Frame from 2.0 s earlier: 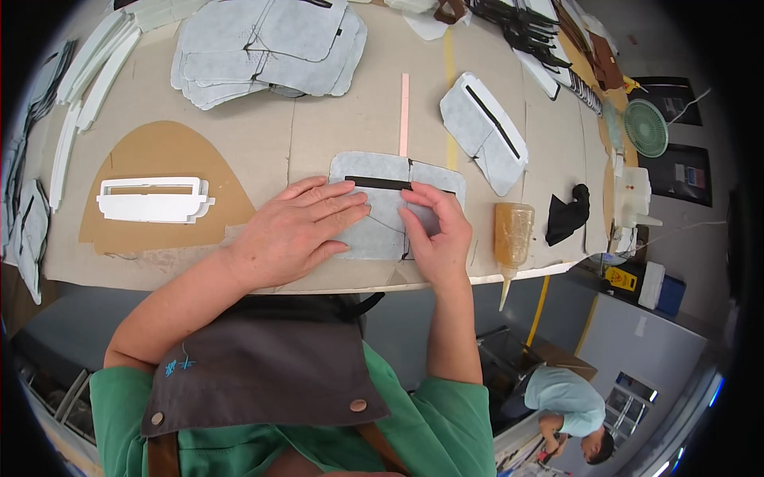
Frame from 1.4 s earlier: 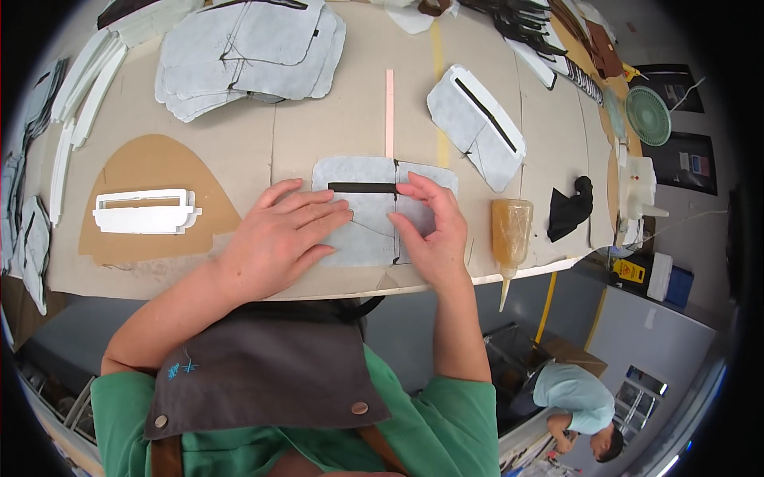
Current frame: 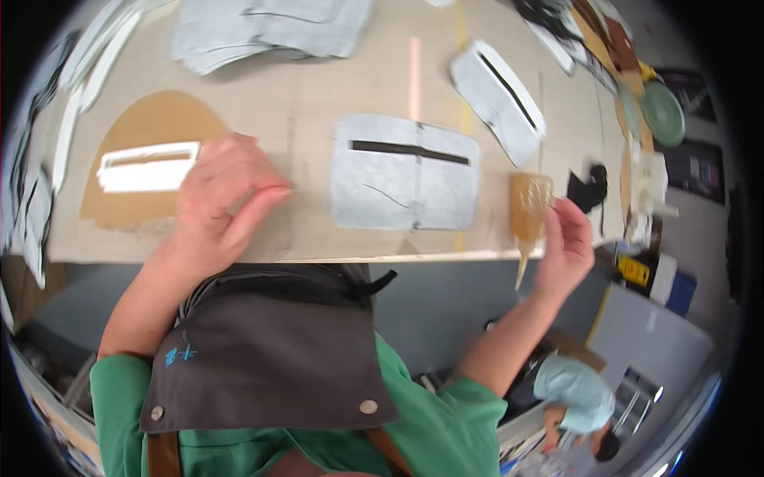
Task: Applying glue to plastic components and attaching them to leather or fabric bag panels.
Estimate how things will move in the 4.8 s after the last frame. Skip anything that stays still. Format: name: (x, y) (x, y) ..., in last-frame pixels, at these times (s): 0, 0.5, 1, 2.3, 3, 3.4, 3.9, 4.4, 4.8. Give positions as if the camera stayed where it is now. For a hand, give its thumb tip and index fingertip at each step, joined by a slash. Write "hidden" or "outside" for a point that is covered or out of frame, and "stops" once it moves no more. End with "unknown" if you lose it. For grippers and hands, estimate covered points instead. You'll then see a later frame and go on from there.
amber glue squeeze bottle: (530, 209) (539, 202) outside (85, 72) (91, 75) (93, 74) (109, 78) (142, 72) (77, 46)
left hand: (286, 198)/(285, 166) (116, 197)/(114, 198) (123, 198)/(117, 192) (130, 200)/(123, 185) (128, 199)/(121, 184) (127, 200)/(120, 184) (122, 201)/(116, 185) (118, 201)/(114, 186) (128, 202)/(121, 186)
right hand: (534, 218)/(557, 198) (546, 200)/(571, 171) outside (84, 86)/(102, 49) (92, 89)/(107, 55) (91, 92)/(110, 55) (117, 92)/(136, 55) (174, 73)/(207, 33) (92, 39)/outside

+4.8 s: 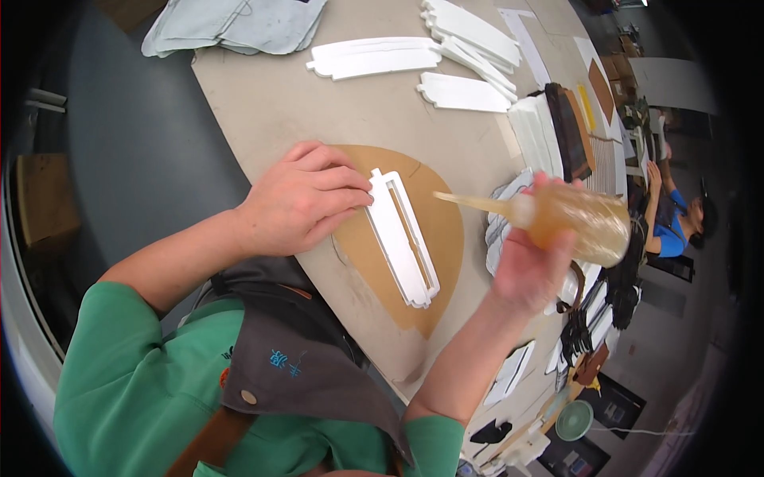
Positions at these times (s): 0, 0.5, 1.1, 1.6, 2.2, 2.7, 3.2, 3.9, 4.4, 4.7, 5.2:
amber glue squeeze bottle: (573, 223) (514, 179) (521, 157) (517, 149) (520, 186) (523, 203) (532, 259) (516, 308) (568, 336) (531, 275) (586, 346)
left hand: (347, 212)/(366, 200) (350, 210)/(368, 198) (348, 209)/(367, 196) (347, 210)/(366, 195) (345, 201)/(367, 190) (341, 199)/(362, 192) (344, 194)/(363, 190) (346, 194)/(366, 190) (342, 195)/(365, 187) stops
right hand: (569, 239)/(581, 187) (468, 171)/(520, 142) (482, 151)/(517, 132) (481, 147)/(513, 127) (493, 191)/(515, 169) (492, 206)/(518, 186) (515, 261)/(530, 242) (514, 304)/(519, 289) (576, 358)/(576, 310) (520, 276)/(535, 255) (598, 372)/(594, 307)

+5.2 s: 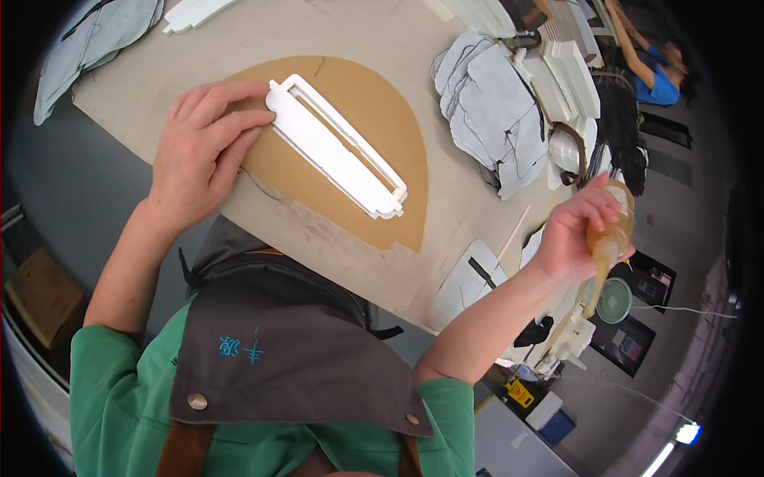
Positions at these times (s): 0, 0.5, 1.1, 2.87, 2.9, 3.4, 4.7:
amber glue squeeze bottle: (610, 223) (513, 192) (566, 242) (378, 11) (381, 13) (402, 46) (517, 184)
left hand: (247, 131)/(263, 114) (248, 131)/(264, 115) (250, 133)/(266, 114) (249, 132)/(272, 95) (249, 131)/(273, 96) (245, 129)/(272, 98) (317, 171)/(341, 159)
right hand: (631, 253)/(606, 173) (522, 187)/(514, 171) (587, 255)/(555, 198) (347, 37)/(387, 9) (350, 36)/(388, 6) (370, 72)/(404, 38) (512, 179)/(516, 162)

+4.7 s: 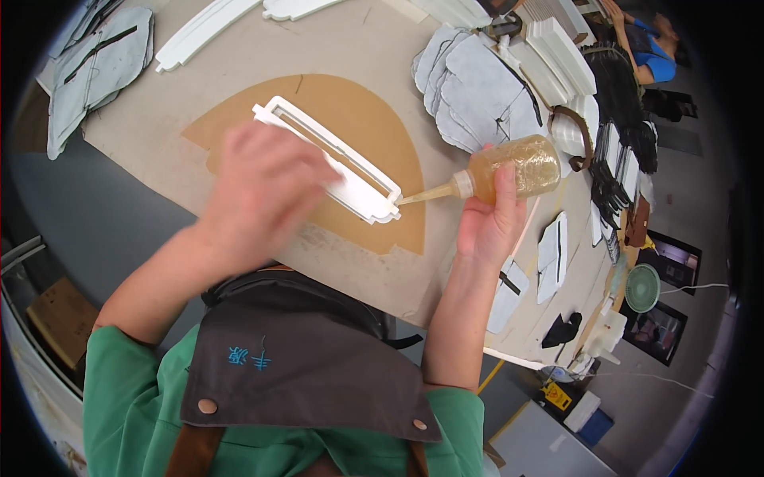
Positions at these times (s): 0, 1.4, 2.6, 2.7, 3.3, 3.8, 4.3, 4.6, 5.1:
amber glue squeeze bottle: (512, 169) (623, 203) (544, 328) stops
white slotted plastic piece: (334, 165) (334, 165) (334, 165) (334, 165) (333, 159) (287, 103) hidden (522, 40) (524, 315)
left hand: (303, 182)/(322, 167) (331, 206)/(350, 195) (321, 191)/(335, 187) (327, 190)/(342, 187) (328, 193)/(343, 182) (264, 91)/(266, 80) unknown
right hand: (507, 165)/(511, 149) (648, 235)/(603, 149) (383, 278)/(394, 248) (342, 260)/(353, 226) (324, 229)/(342, 199) (323, 224)/(339, 198) (340, 189)/(347, 184) (361, 215)/(366, 199) (530, 337)/(563, 325)

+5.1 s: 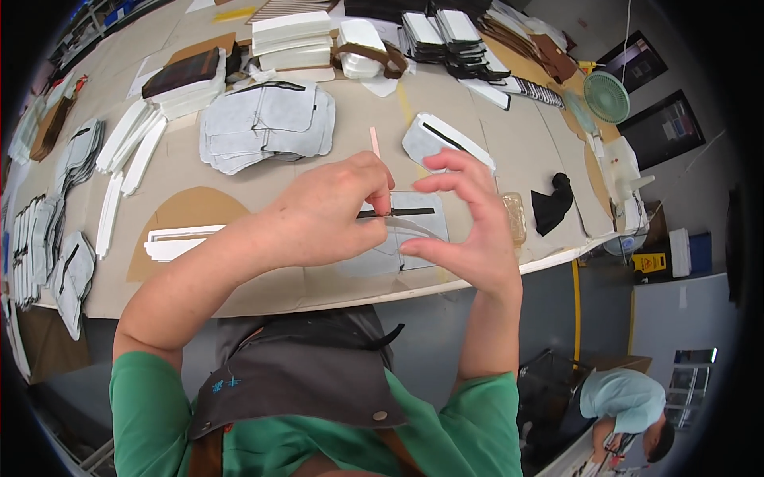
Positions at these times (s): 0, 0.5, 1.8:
white slotted plastic piece: (403, 225) (420, 218) (386, 217)
left hand: (366, 223)/(366, 211) (321, 192)/(320, 154) (331, 214)/(324, 216)
right hand: (411, 239)/(432, 195) (467, 212)/(471, 209) (423, 210)/(432, 209)

